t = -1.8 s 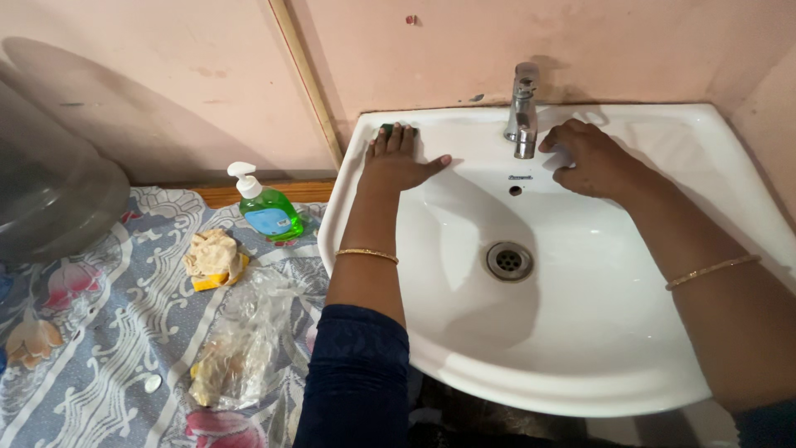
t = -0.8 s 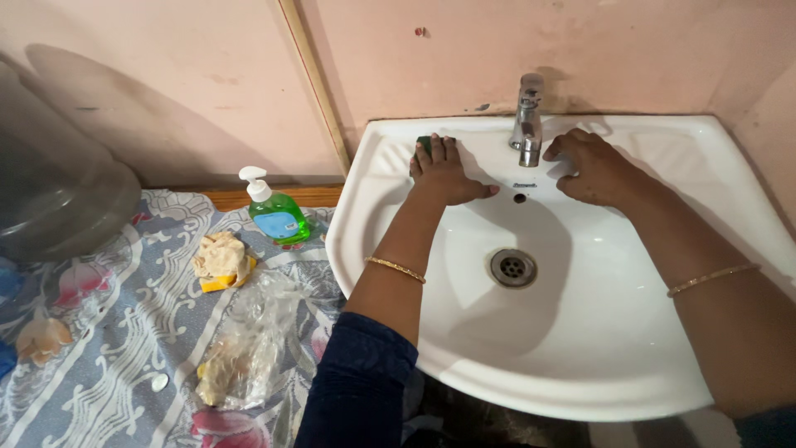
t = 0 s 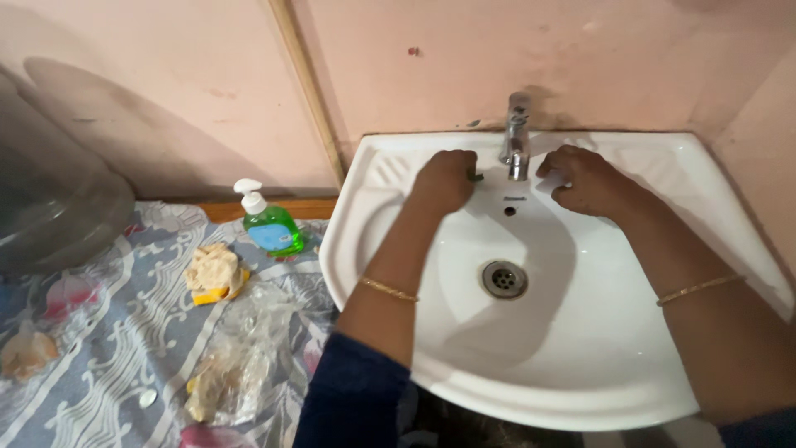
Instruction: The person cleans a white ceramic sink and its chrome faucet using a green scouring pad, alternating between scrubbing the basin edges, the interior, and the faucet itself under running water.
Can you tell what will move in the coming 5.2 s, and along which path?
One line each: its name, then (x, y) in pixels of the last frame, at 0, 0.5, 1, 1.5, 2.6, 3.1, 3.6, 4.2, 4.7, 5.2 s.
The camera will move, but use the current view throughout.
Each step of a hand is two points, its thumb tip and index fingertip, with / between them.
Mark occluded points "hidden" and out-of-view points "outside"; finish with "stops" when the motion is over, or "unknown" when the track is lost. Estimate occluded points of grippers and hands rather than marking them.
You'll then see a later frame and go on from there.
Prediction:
green scouring pad: (473, 175) (488, 172) (486, 185) (492, 172) (497, 174) (503, 192) (512, 189) (546, 143) (506, 170) (535, 163)
left hand: (463, 179)/(470, 169) (478, 165)/(485, 151) (493, 161)/(502, 158) (491, 162)/(495, 150) (506, 171)/(508, 170) (518, 188)/(518, 189) (525, 191)/(520, 155) (534, 158)/(531, 155) (516, 153)/(517, 181) (528, 178)/(529, 161)
right hand: (561, 193)/(545, 171) (518, 190)/(501, 123) (515, 168)/(511, 151) (520, 161)/(528, 154) (519, 173)/(507, 144) (526, 171)/(529, 166) (529, 158)/(534, 167) (560, 123)/(556, 140) (525, 164)/(519, 151) (539, 139)/(546, 179)

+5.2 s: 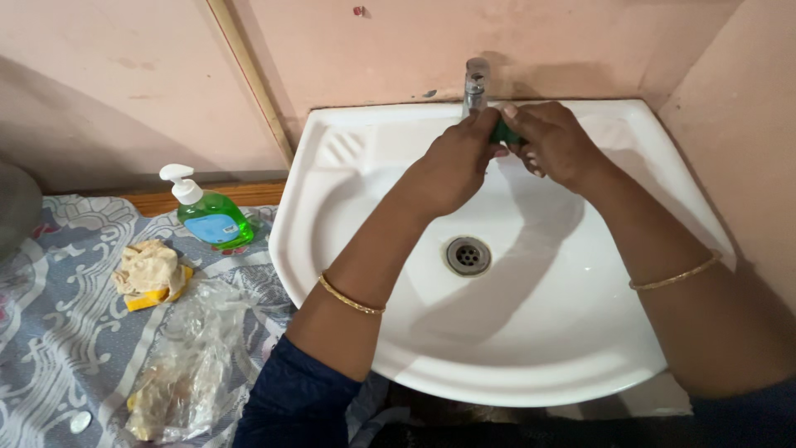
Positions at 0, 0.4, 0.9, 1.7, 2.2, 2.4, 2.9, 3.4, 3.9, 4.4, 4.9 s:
green scouring pad: (502, 129) (483, 125) (472, 162) (488, 139) (457, 175) (449, 198) (486, 182) (486, 186) (487, 191) (468, 163) (485, 137)
left hand: (497, 147)/(497, 128) (483, 124)/(481, 148) (487, 152)/(498, 165) (476, 161)/(476, 130) (462, 150)/(466, 169) (468, 185)/(464, 208) (464, 187)/(468, 180) (471, 193)/(463, 192) (471, 191)/(460, 187) (453, 169)/(446, 145) (492, 164)/(456, 129)
right hand: (507, 103)/(514, 147) (489, 139)/(485, 94) (489, 130)/(511, 139) (491, 115)/(493, 149) (470, 173)/(441, 129) (467, 183)/(463, 167) (487, 189)/(487, 179) (481, 215)/(483, 209) (479, 217)/(479, 217) (474, 173)/(472, 150) (490, 138)/(492, 122)

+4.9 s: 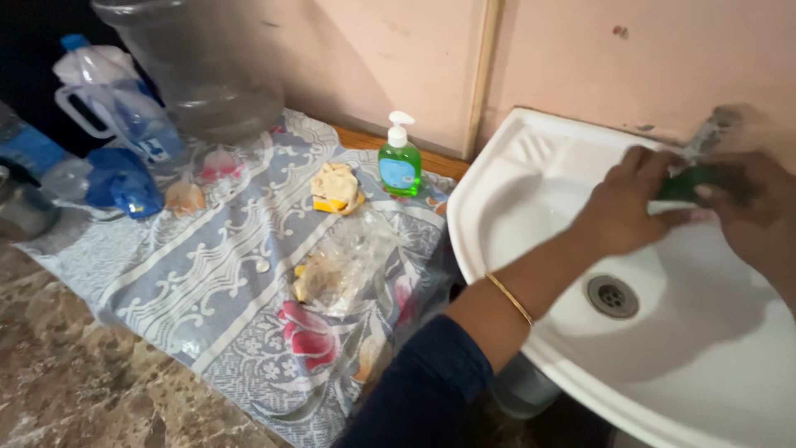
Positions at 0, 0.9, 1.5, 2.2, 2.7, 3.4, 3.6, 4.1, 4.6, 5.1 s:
green scouring pad: (699, 184) (616, 162) (613, 162) (619, 166) (546, 103) (527, 124) (525, 125) (535, 125) (544, 126) (519, 111)
left hand: (701, 211)/(673, 164) (613, 178)/(610, 158) (608, 185)/(609, 162) (612, 184)/(609, 163) (542, 127)/(542, 113) (574, 149)/(534, 120) (582, 149)/(536, 125) (591, 156)/(539, 133) (598, 160)/(557, 122) (573, 137)/(526, 102)
right hand: (699, 188)/(710, 173) (733, 279)/(743, 204) (697, 214)/(718, 170) (745, 175)/(755, 157) (753, 200)/(750, 188) (727, 209)/(731, 201) (719, 214)/(726, 207) (712, 219)/(721, 212) (711, 222)/(717, 212) (715, 228)/(719, 216)

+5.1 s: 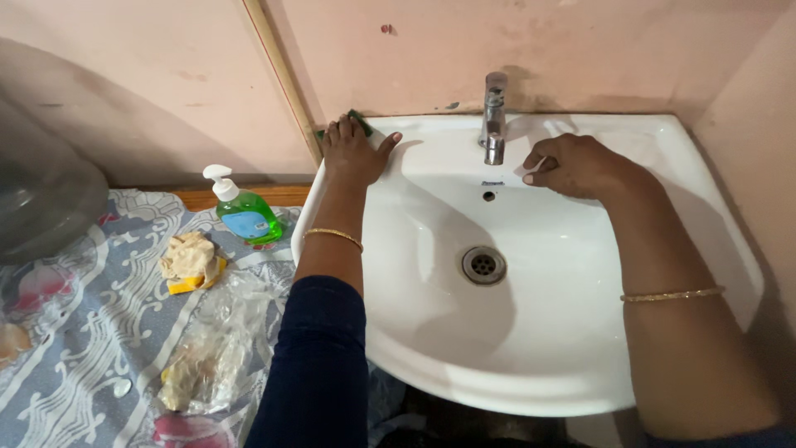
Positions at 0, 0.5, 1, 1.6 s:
green scouring pad: (345, 128) (391, 127) (442, 130) (455, 140)
left hand: (400, 137)/(350, 117) (448, 147)/(400, 113) (488, 166)/(458, 118) (483, 190)/(475, 136)

